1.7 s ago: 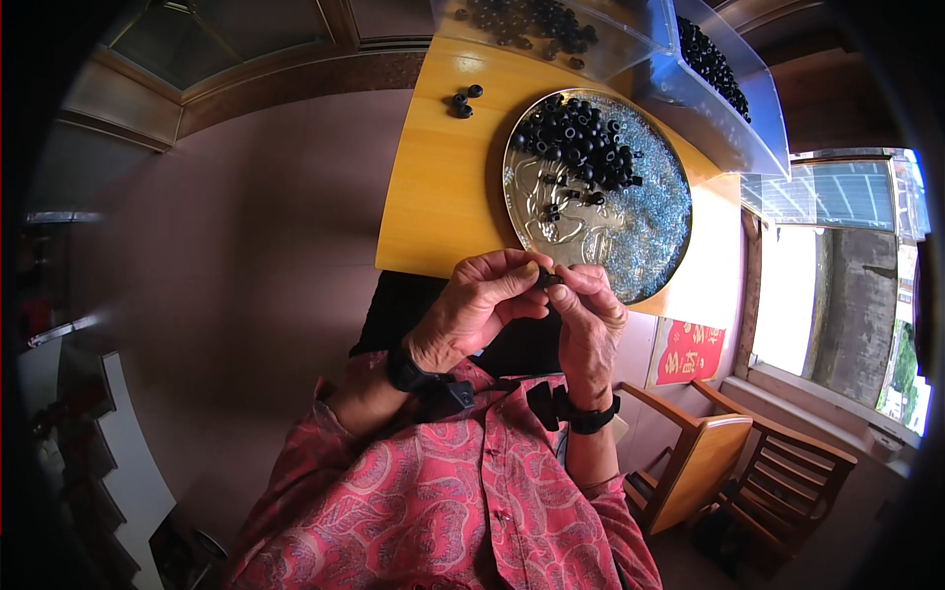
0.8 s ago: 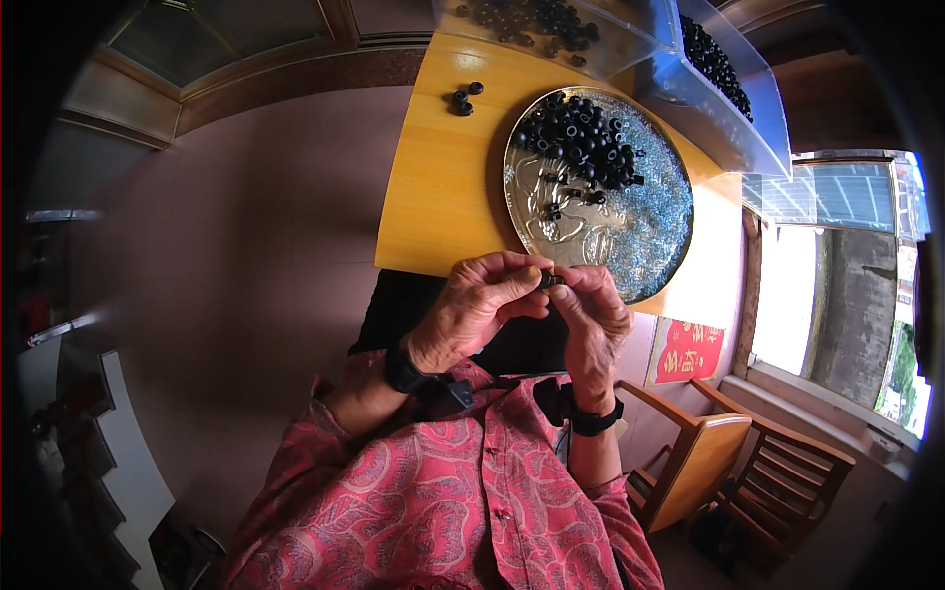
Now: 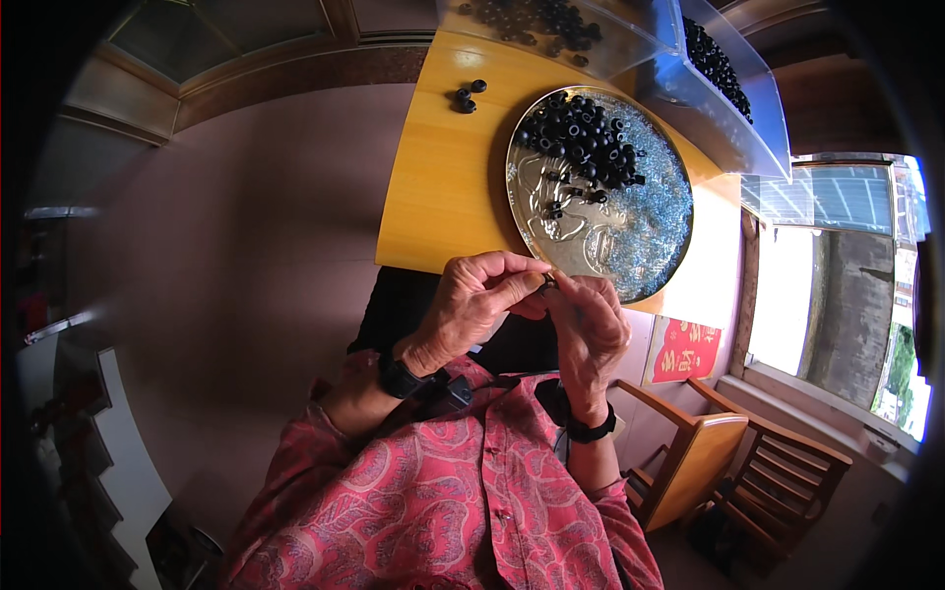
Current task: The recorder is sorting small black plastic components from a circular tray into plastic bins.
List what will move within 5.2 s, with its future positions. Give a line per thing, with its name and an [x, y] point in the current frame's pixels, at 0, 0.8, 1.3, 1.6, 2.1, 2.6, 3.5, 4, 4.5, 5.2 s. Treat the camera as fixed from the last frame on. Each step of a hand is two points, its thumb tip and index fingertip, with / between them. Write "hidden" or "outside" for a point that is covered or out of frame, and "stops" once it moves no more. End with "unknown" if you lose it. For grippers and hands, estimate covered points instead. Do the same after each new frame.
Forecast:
black plastic cap: [546, 280] [543, 285] [540, 287] [534, 288] [535, 287] [544, 292] [542, 288] [540, 287] [502, 275] [519, 194]
left hand: [537, 276]/[548, 269] [530, 274]/[547, 271] [527, 281]/[543, 273] [526, 284]/[540, 275] [526, 284]/[541, 276] [532, 284]/[548, 277] [537, 294]/[542, 280] [532, 291]/[542, 277] [487, 262]/[517, 262] [506, 166]/[532, 183]
right hand: [551, 298]/[558, 279] [554, 294]/[559, 277] [555, 296]/[558, 280] [548, 300]/[548, 281] [542, 303]/[548, 284] [560, 302]/[565, 286] [546, 304]/[553, 287] [533, 307]/[549, 285] [522, 301]/[527, 276] [532, 295]/[537, 282]

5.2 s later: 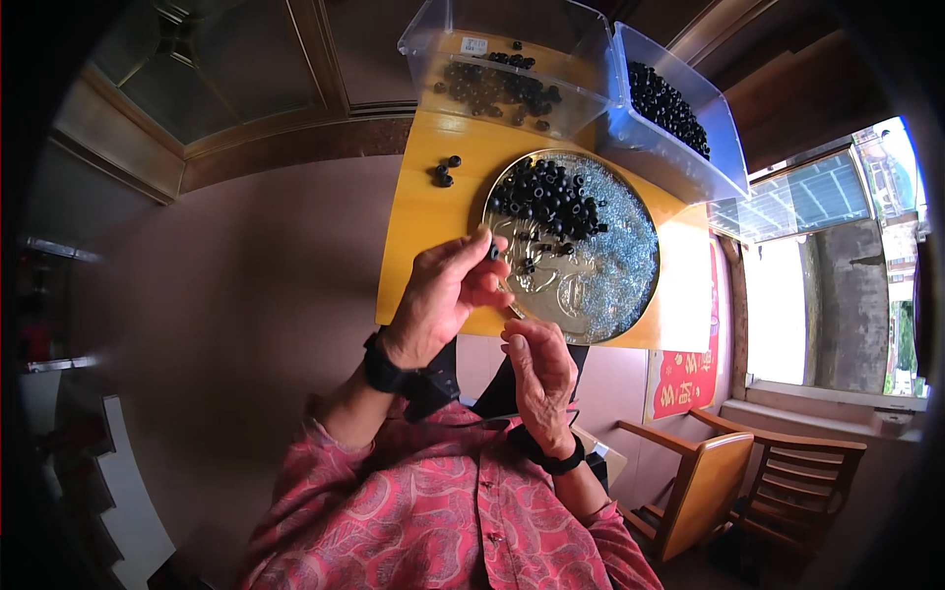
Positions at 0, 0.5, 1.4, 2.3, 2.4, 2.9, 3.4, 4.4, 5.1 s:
left hand: [478, 230]/[502, 242] [497, 37]/[507, 53] [510, 284]/[510, 278] [525, 297]/[526, 293] [521, 290]/[522, 294] [528, 293]/[530, 305] [518, 269]/[521, 262] [541, 287]/[547, 276] [514, 227]/[518, 216]
right hand: [513, 339]/[516, 327] [541, 335]/[548, 321] [560, 282]/[566, 275] [539, 309]/[542, 298] [539, 310]/[543, 297] [534, 311]/[539, 299] [551, 313]/[558, 305] [560, 315]/[567, 309] [562, 317]/[568, 311]

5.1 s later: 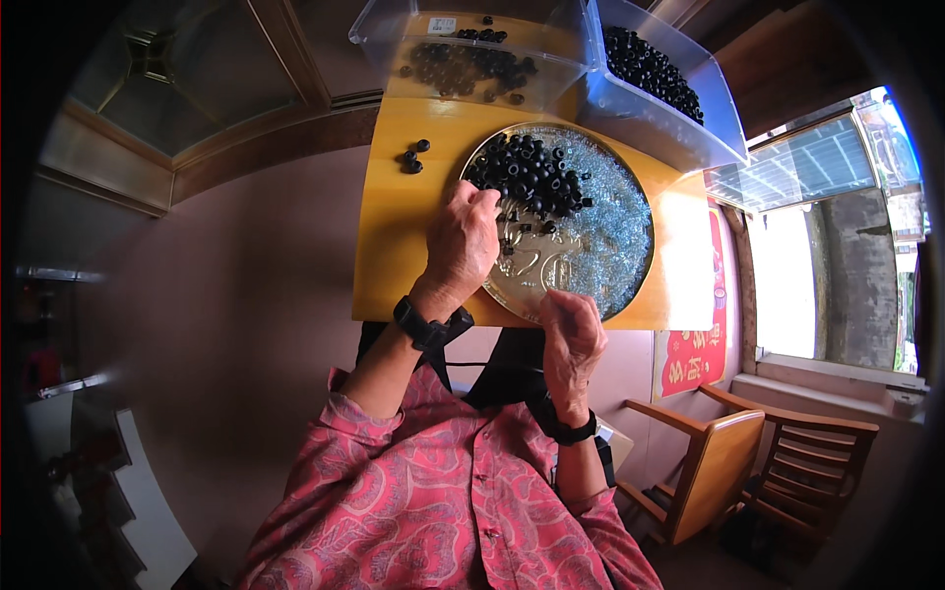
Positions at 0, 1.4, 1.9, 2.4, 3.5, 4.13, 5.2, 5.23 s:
black plastic cap: hidden [509, 297] [497, 325] [490, 309] [478, 297] [502, 305] stops
small black plastic insert: hidden [506, 247] [506, 247] [506, 247] hidden [517, 294] [511, 299] [510, 299]
left hand: [492, 210]/[496, 198] [495, 291]/[511, 282] [492, 317]/[506, 314] [478, 301]/[495, 297] [464, 291]/[483, 284] [487, 298]/[506, 289] stops
right hand: [548, 303]/[555, 296] [523, 309]/[530, 299] [504, 330]/[511, 322] [496, 313]/[500, 313] [519, 276]/[526, 253] [525, 301]/[532, 277] [518, 306]/[517, 288] [518, 306]/[517, 288]

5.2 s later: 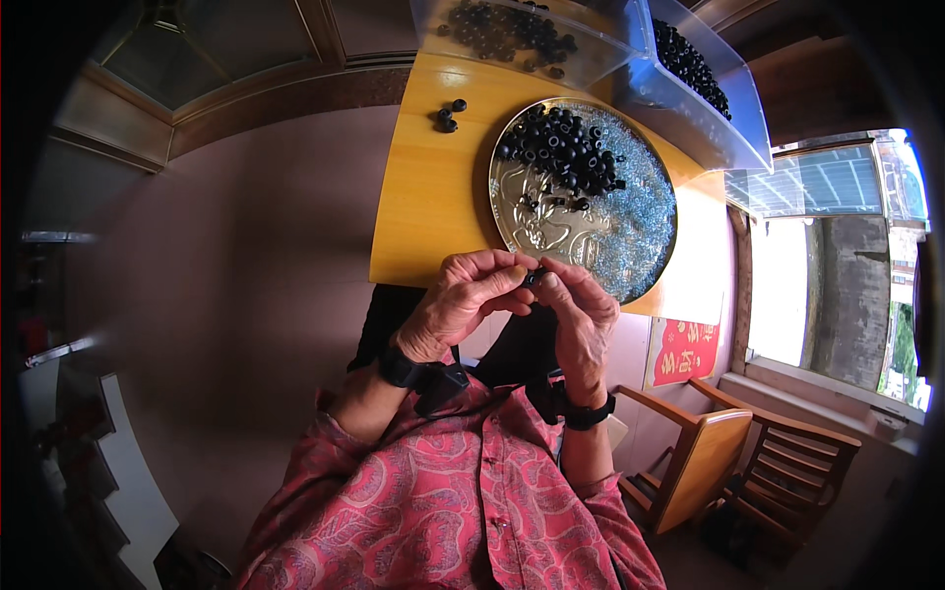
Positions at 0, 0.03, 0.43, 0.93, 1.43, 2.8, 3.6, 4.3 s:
right hand: [546, 281]/[545, 262] [546, 280]/[545, 262] [546, 282]/[542, 270] [551, 287]/[552, 272] [543, 288]/[545, 273] [550, 300]/[553, 289] [540, 299]/[550, 283] [527, 308]/[536, 289]

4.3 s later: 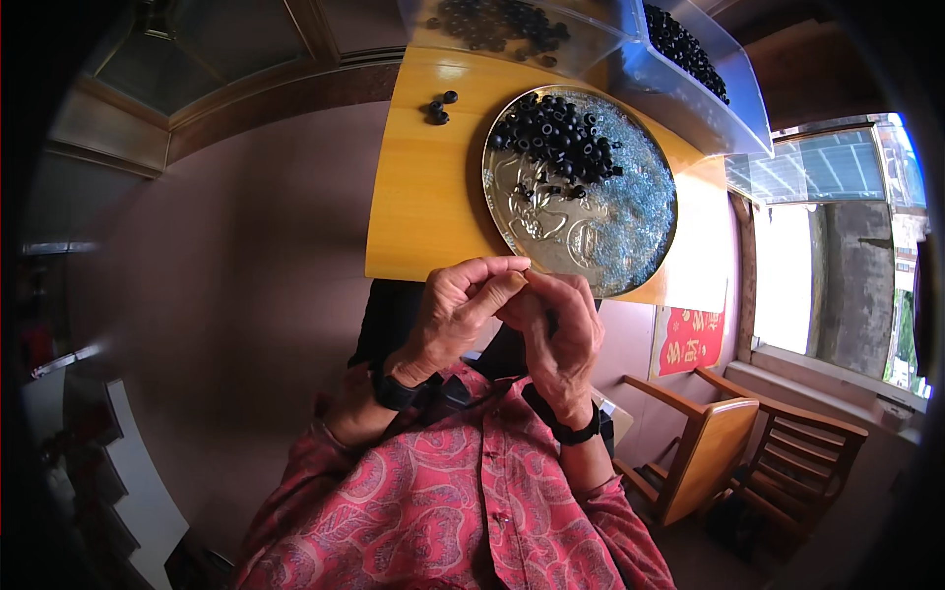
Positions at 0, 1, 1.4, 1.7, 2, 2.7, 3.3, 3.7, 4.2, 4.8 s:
black plastic cap: hidden [507, 257] [517, 73] hidden hidden hidden hidden hidden hidden hidden
left hand: [519, 278]/[527, 265] [484, 238]/[520, 238] [501, 48]/[521, 60] outside [530, 168]/[528, 164] [566, 194]/[569, 180] [558, 204]/[560, 201] [558, 201]/[564, 193] [560, 211]/[569, 201] [515, 243]/[535, 227]
right hand: [527, 299]/[535, 280] [501, 311]/[526, 242] [536, 297]/[555, 254] [547, 289]/[565, 257] [556, 278]/[566, 264] [595, 276]/[603, 266] [565, 258]/[566, 242] [565, 255]/[571, 245] [585, 260]/[588, 240] [560, 268]/[564, 257]

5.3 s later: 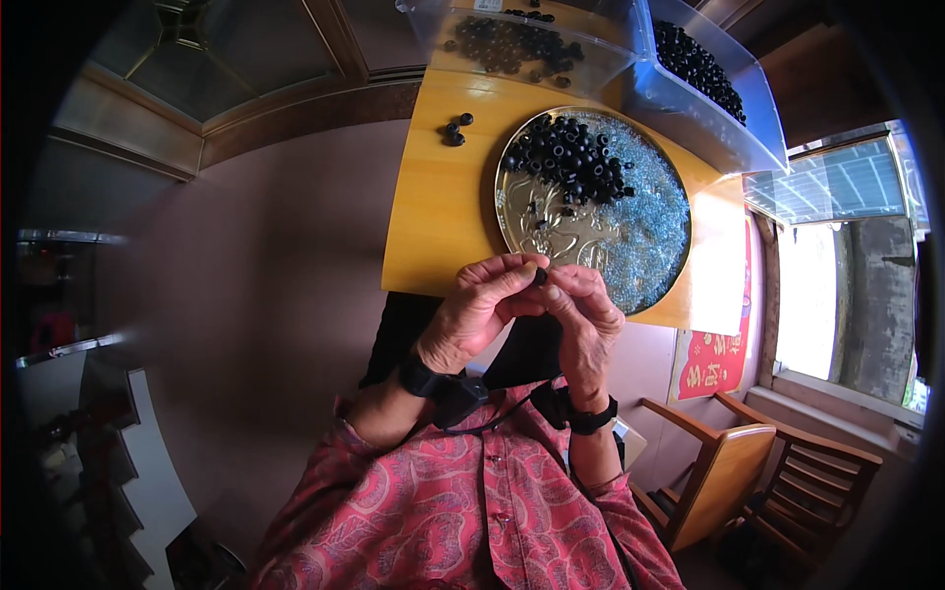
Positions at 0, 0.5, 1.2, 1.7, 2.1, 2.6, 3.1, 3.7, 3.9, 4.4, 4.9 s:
black plastic cap: [539, 276] [532, 295] [522, 274] [522, 275] [533, 281] [536, 281] stops
small black plastic insert: [542, 224] [542, 224] hidden hidden [548, 269] [551, 274] stops
left hand: [522, 268]/[541, 259] [519, 282]/[539, 278] [503, 264]/[524, 260] [503, 267]/[524, 260] [514, 272]/[533, 265] [517, 273]/[536, 266] [517, 269]/[536, 265] [518, 271]/[536, 265] stops
right hand: [549, 292]/[557, 277] [537, 299]/[544, 292] [537, 254]/[540, 228] [551, 260]/[557, 227] [557, 275]/[559, 255] [559, 282]/[567, 261] [557, 287]/[567, 265] stops

